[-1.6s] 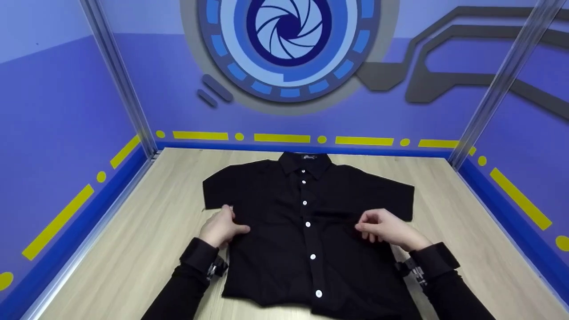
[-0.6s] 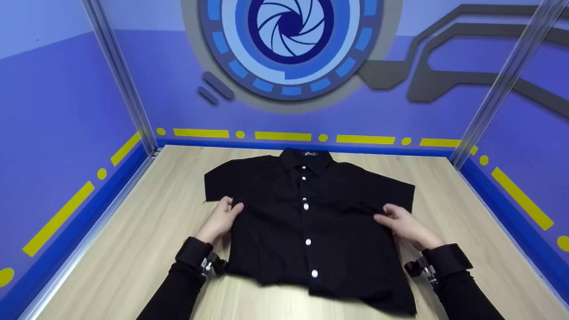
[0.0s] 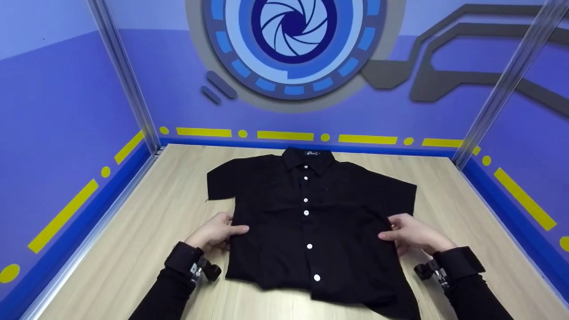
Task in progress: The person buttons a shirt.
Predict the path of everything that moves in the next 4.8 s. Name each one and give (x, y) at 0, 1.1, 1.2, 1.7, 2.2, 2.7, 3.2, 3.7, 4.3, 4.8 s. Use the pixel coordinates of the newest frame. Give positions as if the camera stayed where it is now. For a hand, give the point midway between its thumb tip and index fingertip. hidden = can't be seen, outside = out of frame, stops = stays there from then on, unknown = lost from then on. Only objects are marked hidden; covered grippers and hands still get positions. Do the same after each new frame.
left hand: (251, 229) (247, 212) (244, 208) (245, 209) (249, 209) (265, 216) (288, 224) (292, 233) (275, 224) (237, 199)
right hand: (383, 238) (387, 216) (389, 211) (381, 221) (381, 218) (369, 217) (352, 219) (346, 227) (355, 235) (353, 238)

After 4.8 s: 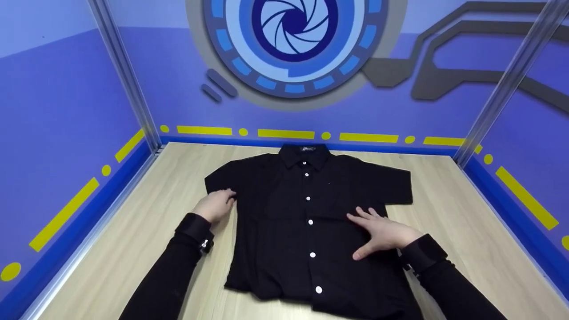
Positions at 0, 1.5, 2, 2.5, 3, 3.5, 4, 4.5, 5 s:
left hand: (238, 197) (222, 187) (226, 180) (223, 183) (226, 190) (227, 190) (272, 209) (284, 241) (283, 237)

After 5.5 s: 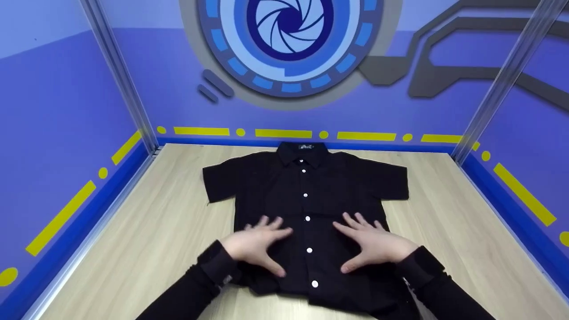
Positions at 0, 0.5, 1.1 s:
left hand: (293, 253) (311, 292) unknown
right hand: (339, 248) (330, 273) unknown

